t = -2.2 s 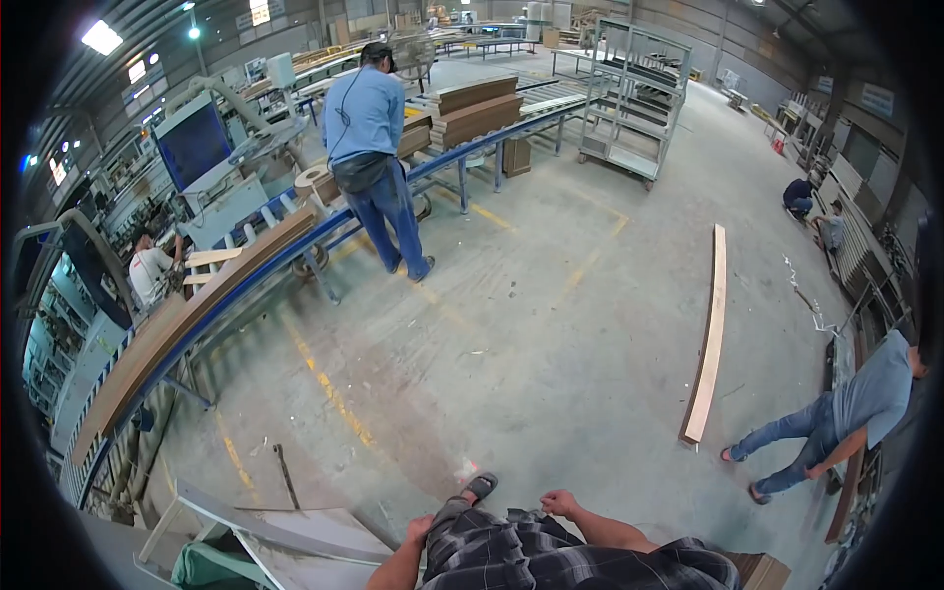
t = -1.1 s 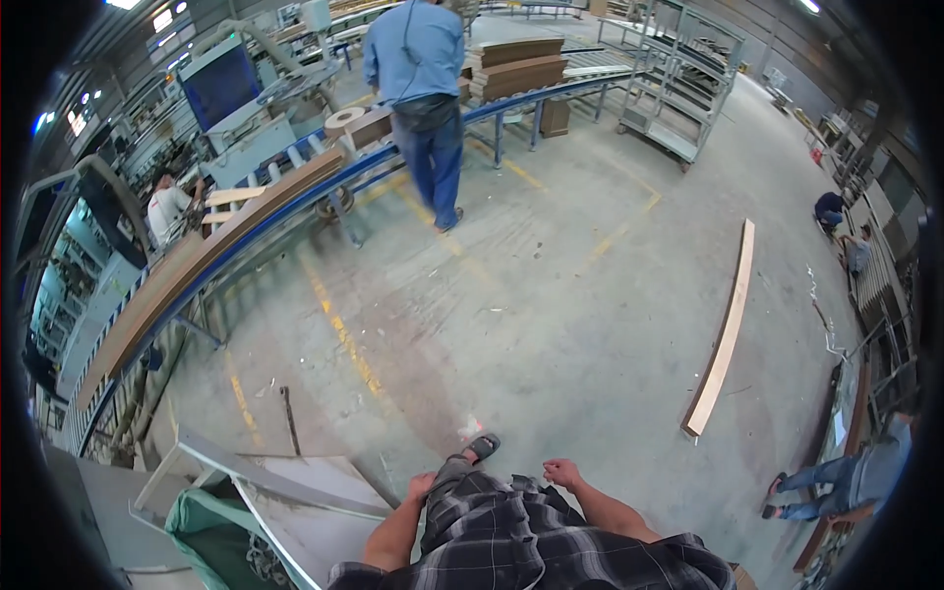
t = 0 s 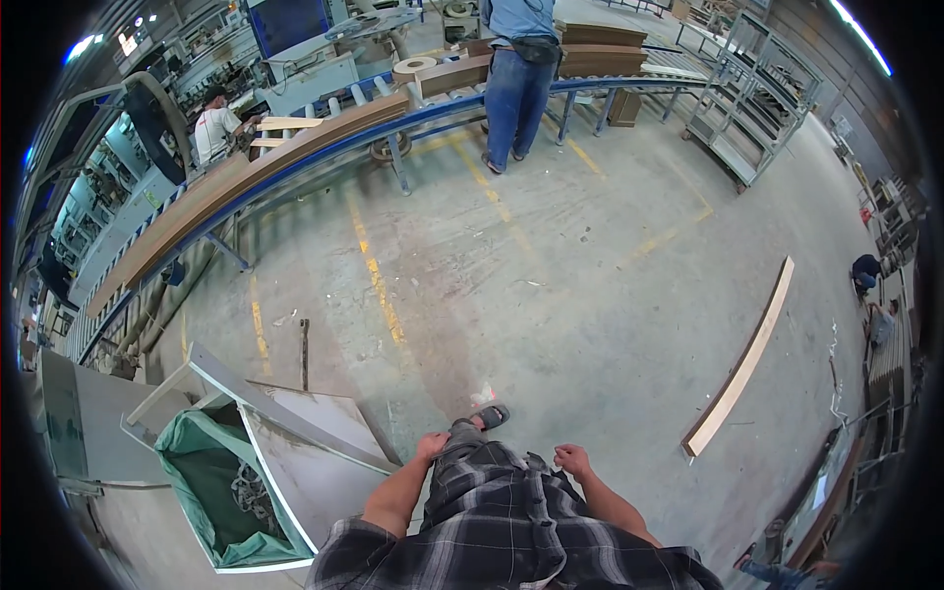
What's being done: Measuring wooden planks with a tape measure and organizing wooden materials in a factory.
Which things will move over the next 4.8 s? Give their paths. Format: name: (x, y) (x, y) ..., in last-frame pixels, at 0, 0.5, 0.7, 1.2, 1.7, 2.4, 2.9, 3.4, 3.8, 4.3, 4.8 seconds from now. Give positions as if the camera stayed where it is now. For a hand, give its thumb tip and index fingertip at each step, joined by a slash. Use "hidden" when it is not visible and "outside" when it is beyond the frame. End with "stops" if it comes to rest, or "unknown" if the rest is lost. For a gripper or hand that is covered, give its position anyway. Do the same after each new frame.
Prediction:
left hand: (449, 435)/(446, 436) (448, 433)/(445, 436) (448, 434)/(446, 435) (449, 434)/(446, 436) (448, 432)/(445, 436) (447, 433)/(444, 436) (449, 430)/(447, 434) (447, 428)/(444, 426) (483, 375)/(476, 374) (555, 419)/(545, 416) (574, 484)/(567, 475)
right hand: (555, 452)/(556, 450) (553, 453)/(554, 450) (554, 452)/(554, 449) (553, 452)/(554, 450) (550, 455)/(553, 459) (549, 450)/(550, 452) (551, 454)/(552, 452) (552, 449)/(556, 449) (537, 484)/(535, 488) (490, 510)/(492, 512) (480, 560)/(480, 560)

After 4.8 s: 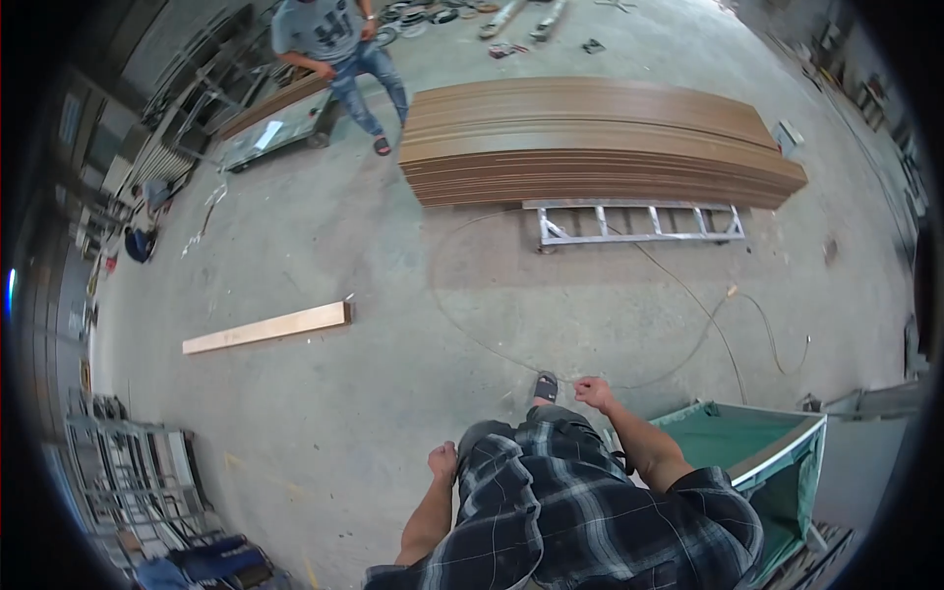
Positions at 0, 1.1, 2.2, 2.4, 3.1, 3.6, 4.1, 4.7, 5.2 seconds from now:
left hand: (450, 443)/(454, 451) (490, 273)/(491, 281) (549, 332)/(549, 340) (543, 328)/(544, 336) (531, 335)/(534, 341) stops
right hand: (576, 394)/(577, 388) (621, 330)/(623, 335) (606, 244)/(607, 245) (593, 242)/(597, 241) (572, 239)/(573, 239) (565, 234)/(565, 233) (556, 230)/(555, 230) (558, 238)/(557, 237) (556, 243)/(558, 242)

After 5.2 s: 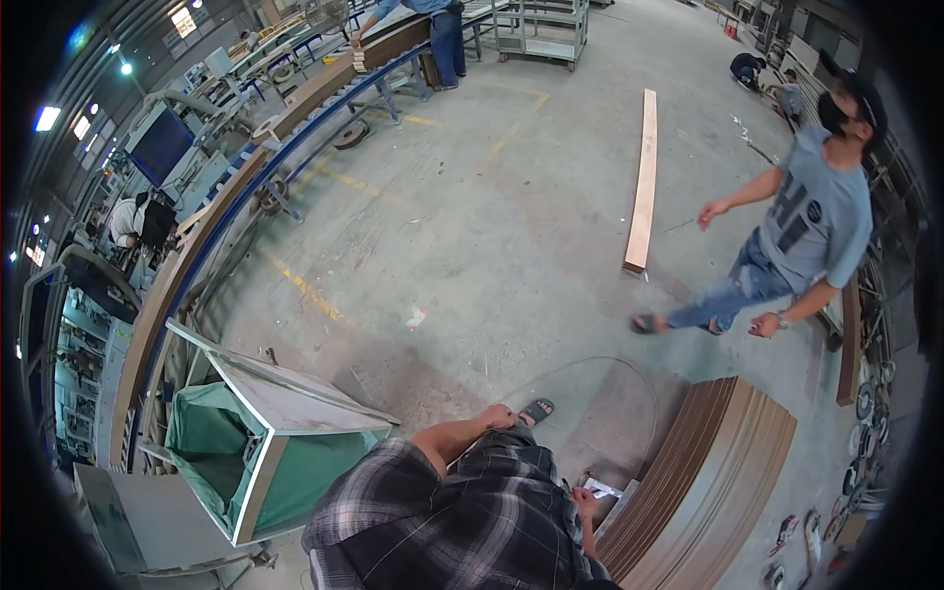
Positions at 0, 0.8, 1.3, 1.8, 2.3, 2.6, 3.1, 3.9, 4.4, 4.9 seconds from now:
left hand: (516, 419)/(512, 418) (517, 419)/(512, 418) (515, 418)/(510, 418) (513, 419)/(511, 418) (497, 421)/(491, 424) (494, 414)/(488, 423) (508, 368)/(504, 373) (477, 405)/(476, 410) stops
right hand: (575, 486)/(574, 489) (577, 487)/(577, 489) (575, 488)/(576, 489) (573, 487)/(573, 490) (564, 488)/(564, 489) (571, 482)/(570, 483) (579, 426)/(580, 428) (573, 397)/(574, 399) (578, 395)/(580, 396) (574, 387)/(576, 389)

